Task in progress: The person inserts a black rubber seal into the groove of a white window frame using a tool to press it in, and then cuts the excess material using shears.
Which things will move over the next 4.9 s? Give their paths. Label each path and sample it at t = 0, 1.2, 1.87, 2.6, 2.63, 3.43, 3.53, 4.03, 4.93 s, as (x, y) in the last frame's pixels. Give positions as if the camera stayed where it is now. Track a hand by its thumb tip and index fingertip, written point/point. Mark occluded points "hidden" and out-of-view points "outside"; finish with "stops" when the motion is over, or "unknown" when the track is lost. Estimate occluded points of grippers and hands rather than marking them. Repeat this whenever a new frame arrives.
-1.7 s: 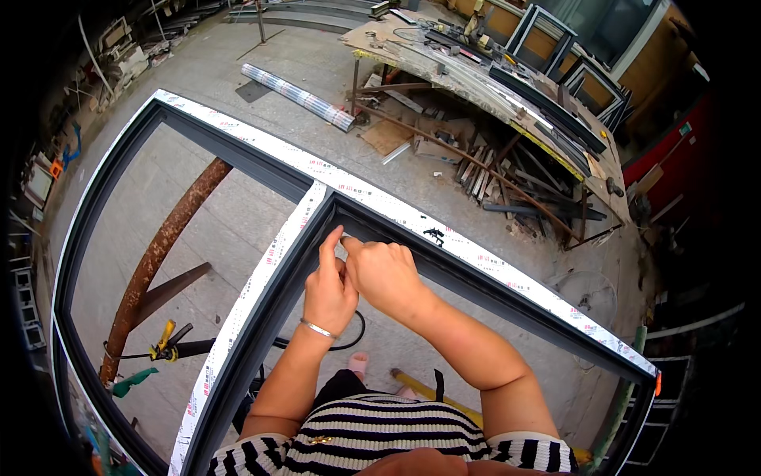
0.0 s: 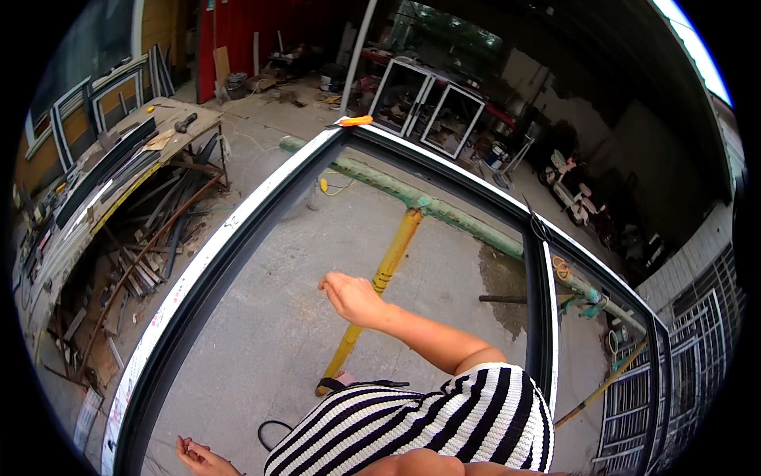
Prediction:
black-handled metal shears: (536, 223) hidden outside outside outside outside outside outside outside
left hand: (186, 444)/(179, 444) (204, 451)/(186, 449) outside outside unknown
right hand: (326, 288)/(326, 287) (461, 176)/(461, 173) outside outside outside outside outside outside outside

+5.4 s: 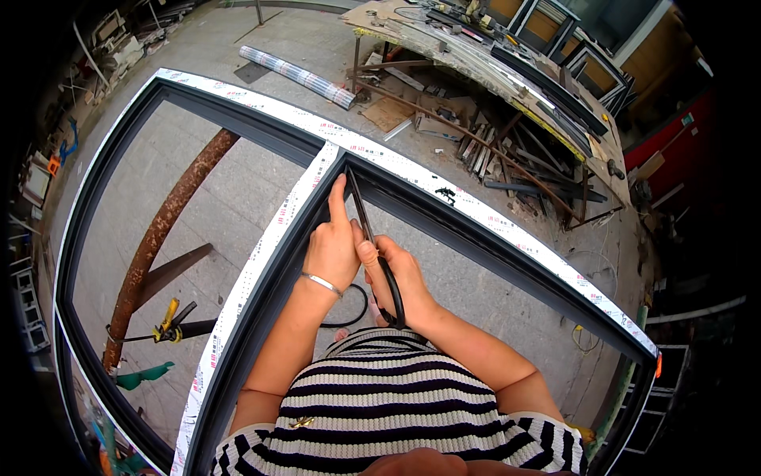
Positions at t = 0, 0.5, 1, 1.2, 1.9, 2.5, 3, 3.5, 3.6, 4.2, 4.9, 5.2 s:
black-handled metal shears: (375, 249) (379, 247) (380, 245) (379, 245) (376, 245) (405, 278) (410, 277) (401, 264) (396, 255) (384, 245) (388, 253) (377, 250)
left hand: (354, 225)/(333, 179) (356, 224)/(334, 177) (359, 226)/(333, 178) (358, 224)/(333, 178) (354, 221)/(334, 175) (339, 187)/(343, 175) (337, 172)/(338, 165) (344, 276)/(337, 275) (342, 275)/(335, 273) (334, 281)/(331, 271) (334, 278)/(331, 269) (336, 263)/(331, 235)
right hand: (361, 244)/(368, 265) (363, 238)/(374, 260) (373, 236)/(377, 252) (372, 236)/(374, 254) (367, 236)/(372, 254) (395, 286)/(404, 285) (403, 286)/(410, 285) (396, 275)/(398, 271) (386, 265)/(394, 265) (368, 243)/(380, 258) (374, 256)/(387, 263) (365, 245)/(376, 258)

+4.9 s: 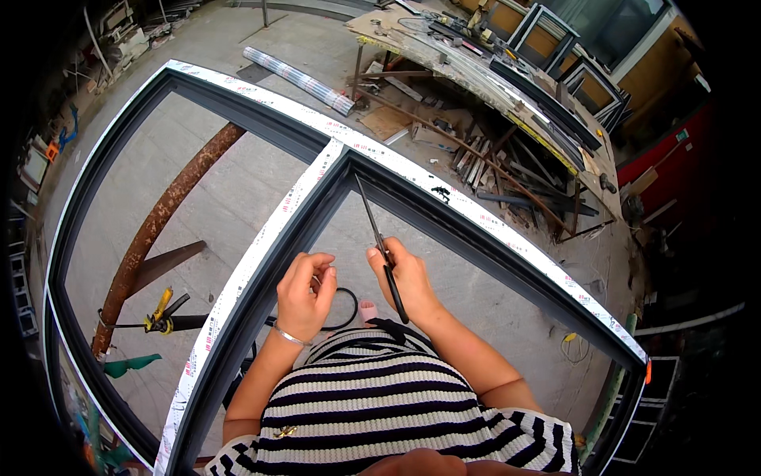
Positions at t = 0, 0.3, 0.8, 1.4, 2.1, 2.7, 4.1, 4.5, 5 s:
black-handled metal shears: (383, 249) (373, 245) (369, 246) (368, 244) (362, 247) (363, 251) (383, 273) (386, 279) (388, 268)
left hand: (330, 270)/(329, 261) (334, 255)/(330, 228) (341, 239)/(328, 192) (345, 231)/(332, 173) (335, 235)/(329, 174) (334, 227)/(328, 172) (335, 179)/(341, 168) (327, 188)/(333, 177) (336, 185)/(341, 171)
right hand: (369, 251)/(382, 259) (362, 239)/(372, 254) (356, 241)/(371, 254) (356, 239)/(368, 254) (347, 241)/(363, 251) (350, 242)/(363, 257) (374, 279)/(382, 281) (378, 286)/(385, 283) (378, 276)/(384, 273)

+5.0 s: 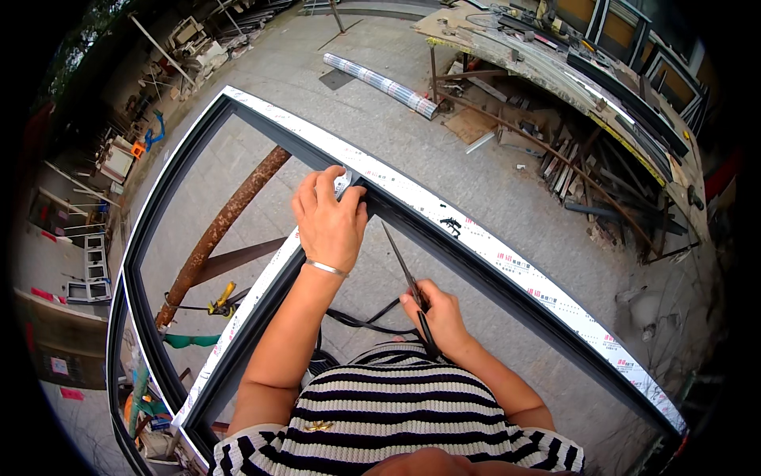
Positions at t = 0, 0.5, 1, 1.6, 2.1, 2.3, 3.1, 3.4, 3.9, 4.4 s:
black-handled metal shears: (416, 293) (420, 295) (419, 297) (422, 296) (416, 295) (415, 293) (428, 294) (434, 293) (428, 293) (415, 274)
left hand: (359, 209)/(361, 197) (359, 216)/(370, 200) (358, 221)/(366, 201) (361, 223)/(374, 199) (363, 202)/(363, 201) (364, 198)/(361, 198) (370, 243)/(366, 200) (388, 250)/(378, 201) (387, 250)/(389, 231) (379, 265)/(384, 255)
right hand: (403, 300)/(413, 297) (407, 302)/(415, 300) (406, 301)/(412, 302) (412, 300)/(416, 301) (404, 299)/(410, 299) (405, 299)/(411, 297) (415, 299)/(423, 298) (419, 300)/(426, 299) (413, 295)/(421, 297) (398, 270)/(408, 281)

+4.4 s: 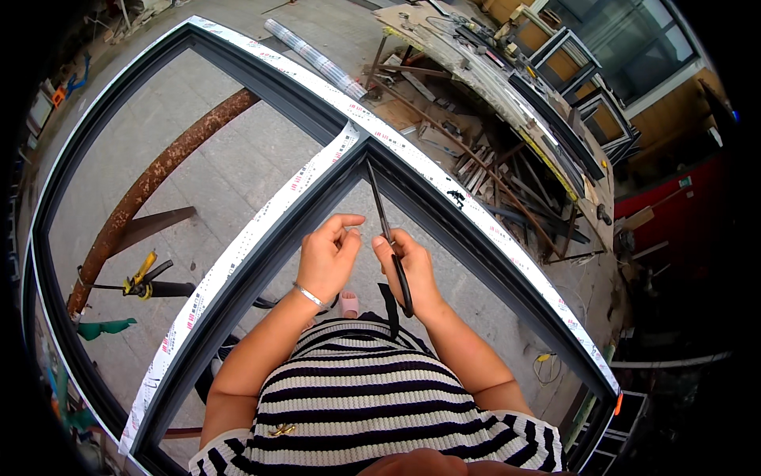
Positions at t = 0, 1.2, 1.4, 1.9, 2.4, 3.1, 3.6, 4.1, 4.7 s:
black-handled metal shears: (391, 244) (384, 244) (382, 240) (380, 240) (384, 268) (396, 277) (395, 274) (386, 247) (384, 237)
left hand: (356, 233)/(359, 224) (350, 237)/(355, 228) (348, 238)/(353, 229) (348, 239)/(353, 232) (347, 222)/(348, 200) (371, 220)/(351, 161) (366, 220)/(353, 165) (362, 223)/(342, 169) (361, 212)/(345, 165)
right hand: (377, 239)/(381, 251) (369, 237)/(382, 250) (368, 233)/(380, 248) (367, 232)/(377, 247) (374, 269)/(383, 269) (387, 281)/(392, 281) (387, 280)/(389, 280) (375, 249)/(381, 255) (373, 238)/(376, 250)

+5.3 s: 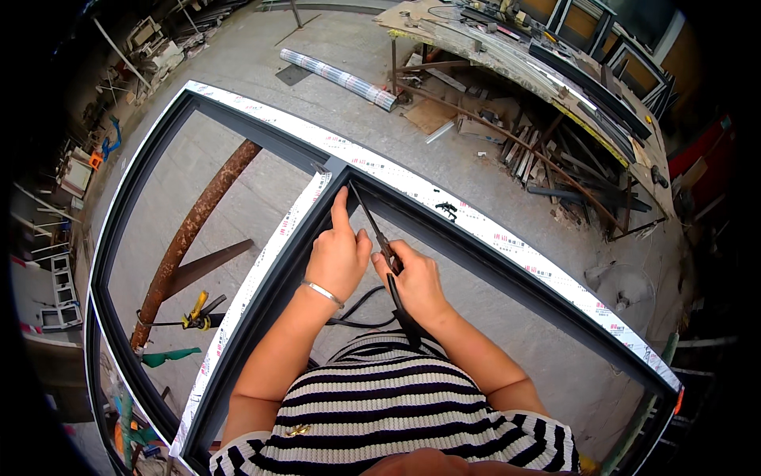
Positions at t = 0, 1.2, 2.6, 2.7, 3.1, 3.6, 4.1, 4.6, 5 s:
black-handled metal shears: (389, 256) (386, 254) (389, 251) (389, 252) (389, 252) (406, 273) (392, 275) (403, 282) (404, 285)
right hand: (377, 259)/(389, 257) (374, 258)/(388, 254) (377, 256)/(394, 249) (378, 255)/(394, 249) (378, 257)/(393, 255) (392, 280)/(400, 280) (377, 277)/(385, 279) (392, 288)/(399, 289) (392, 289)/(400, 291)

